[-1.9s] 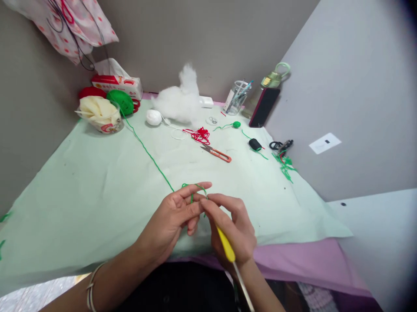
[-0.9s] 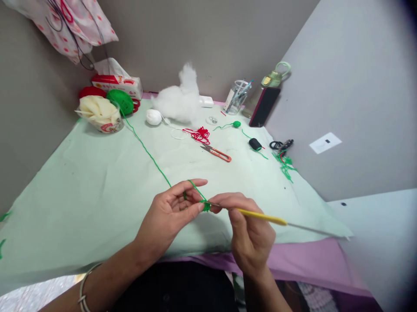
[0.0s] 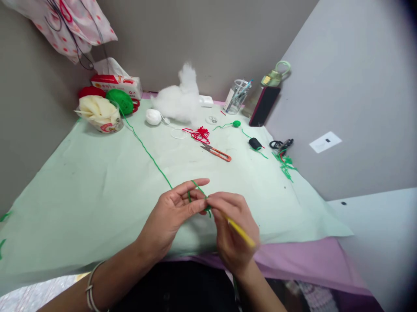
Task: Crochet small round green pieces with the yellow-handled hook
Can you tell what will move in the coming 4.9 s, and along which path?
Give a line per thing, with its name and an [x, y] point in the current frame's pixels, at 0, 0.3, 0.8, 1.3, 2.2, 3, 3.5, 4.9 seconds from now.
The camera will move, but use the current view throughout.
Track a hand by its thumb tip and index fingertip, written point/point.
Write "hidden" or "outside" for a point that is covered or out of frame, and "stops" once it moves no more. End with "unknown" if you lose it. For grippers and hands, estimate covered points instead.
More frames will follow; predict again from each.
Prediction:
yellow-handled crochet hook: [240, 231] [253, 204] [250, 199] [222, 252] [247, 210] [249, 208] [258, 205] [254, 208]
small green crochet piece with working yarn: [208, 208] [202, 200] [206, 207] [206, 204] [205, 203] [205, 203] [205, 205] [204, 202]
left hand: [212, 200]/[211, 181] [204, 194]/[207, 185] [207, 202]/[210, 188] [209, 202]/[209, 183] [210, 201]/[210, 183] [211, 202]/[208, 182] [206, 202]/[208, 184] [210, 196]/[210, 180]
right hand: [214, 209]/[204, 200] [233, 199]/[222, 198] [235, 198]/[222, 200] [211, 217]/[199, 208] [222, 201]/[212, 199] [223, 199]/[214, 198] [234, 200]/[222, 200] [229, 199]/[220, 199]

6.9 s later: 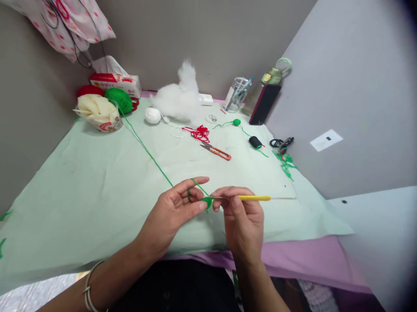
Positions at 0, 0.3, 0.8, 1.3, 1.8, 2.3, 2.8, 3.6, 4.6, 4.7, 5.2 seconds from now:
yellow-handled crochet hook: [250, 198] [260, 209] [255, 207] [263, 210] [250, 195] [227, 244] [226, 241] [253, 197] [228, 252] [263, 227] [253, 212]
left hand: [210, 201]/[209, 180] [208, 201]/[209, 181] [210, 199]/[212, 181] [208, 193]/[211, 184] [209, 199]/[210, 184] [211, 196]/[212, 185] [215, 197]/[211, 179] [208, 199]/[210, 183] [210, 196]/[212, 183] [207, 195]/[210, 182] [214, 200]/[209, 177]
right hand: [231, 195]/[224, 196] [230, 203]/[219, 201] [229, 199]/[220, 199] [234, 199]/[226, 197] [236, 194]/[224, 196] [215, 213]/[204, 205] [212, 209]/[202, 202] [237, 197]/[225, 197] [216, 217]/[205, 209] [234, 211]/[221, 203] [228, 202]/[217, 200]

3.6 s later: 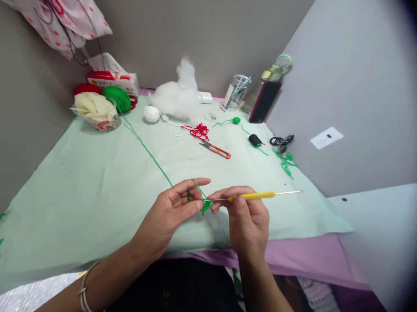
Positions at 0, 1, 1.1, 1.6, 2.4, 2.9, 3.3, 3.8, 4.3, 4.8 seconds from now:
yellow-handled crochet hook: [253, 196] [227, 252] [263, 226] [252, 211] [257, 206] [252, 198] [255, 199] [229, 260] [253, 210] [248, 208]
small green crochet piece with working yarn: [207, 205] [210, 202] [201, 198] [209, 204] [208, 203] [209, 210] [206, 206] [205, 203] stops
left hand: [207, 198]/[209, 181] [209, 195]/[211, 181] [206, 194]/[209, 180] [213, 199]/[208, 175] [209, 199]/[205, 173] [210, 204]/[205, 170] [207, 202]/[205, 171] [210, 201]/[202, 170] [213, 201]/[209, 175] [211, 197]/[211, 180]
right hand: [236, 195]/[224, 195] [215, 216]/[203, 207] [234, 209]/[220, 202] [227, 201]/[216, 199] [235, 199]/[223, 200] [241, 197]/[228, 202] [239, 197]/[227, 200] [215, 217]/[202, 210] [223, 201]/[212, 199] [224, 199]/[214, 198]

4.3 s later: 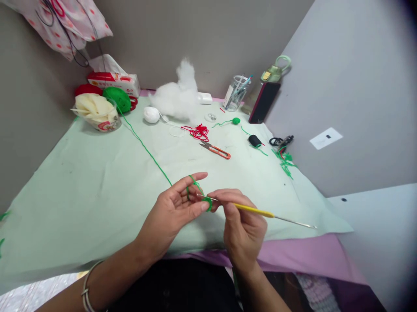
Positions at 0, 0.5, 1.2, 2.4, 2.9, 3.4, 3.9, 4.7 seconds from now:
yellow-handled crochet hook: [252, 210] [247, 208] [259, 223] [251, 205] [251, 197] [225, 252] [250, 210] [247, 218]
left hand: [213, 201]/[209, 175] [211, 197]/[210, 180] [206, 198]/[207, 181] [209, 199]/[211, 184] [206, 200]/[208, 183] [209, 201]/[207, 179] [212, 200]/[209, 179] [212, 200]/[209, 185]
right hand: [222, 201]/[211, 199] [223, 199]/[214, 198] [229, 212]/[217, 204] [228, 199]/[218, 199] [236, 196]/[223, 198] [210, 215]/[197, 208] [220, 202]/[211, 198] [220, 204]/[212, 200]

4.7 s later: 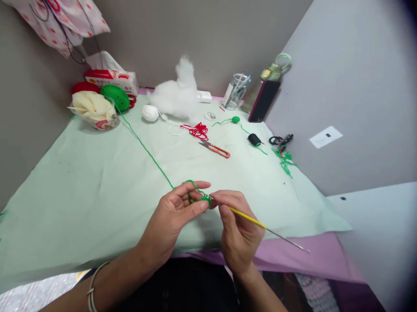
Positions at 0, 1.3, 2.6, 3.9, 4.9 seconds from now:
yellow-handled crochet hook: [247, 218] [254, 228] [251, 218] [250, 249] [242, 238]
small green crochet piece with working yarn: [207, 200] [207, 202] [210, 204] [204, 204] [210, 208]
left hand: [212, 199]/[209, 184] [212, 197]/[205, 172] [216, 202]/[210, 177] [208, 200]/[208, 185] [215, 199]/[216, 183]
right hand: [220, 203]/[212, 200] [227, 209]/[218, 203] [220, 205]/[210, 198] [220, 220]/[208, 211] [216, 209]/[209, 199]

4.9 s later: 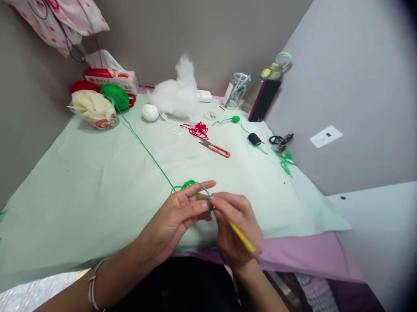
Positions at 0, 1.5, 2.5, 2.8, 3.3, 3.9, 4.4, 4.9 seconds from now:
yellow-handled crochet hook: [242, 237] [255, 228] [261, 244] [225, 251] [249, 228] [257, 206] [266, 211] [264, 227]
small green crochet piece with working yarn: [210, 207] [209, 200] [207, 203] [212, 203] [212, 206] [212, 204] [208, 206] [204, 200]
left hand: [215, 198]/[216, 182] [212, 195]/[208, 174] [209, 196]/[200, 167] [213, 197]/[208, 177] [215, 200]/[206, 171] [216, 203]/[214, 180] stops
right hand: [216, 209]/[209, 198] [226, 210]/[218, 201] [227, 222]/[214, 212] [213, 215]/[203, 206] [219, 207]/[210, 201] [230, 198]/[220, 195] [238, 205]/[225, 201] [232, 210]/[220, 203]

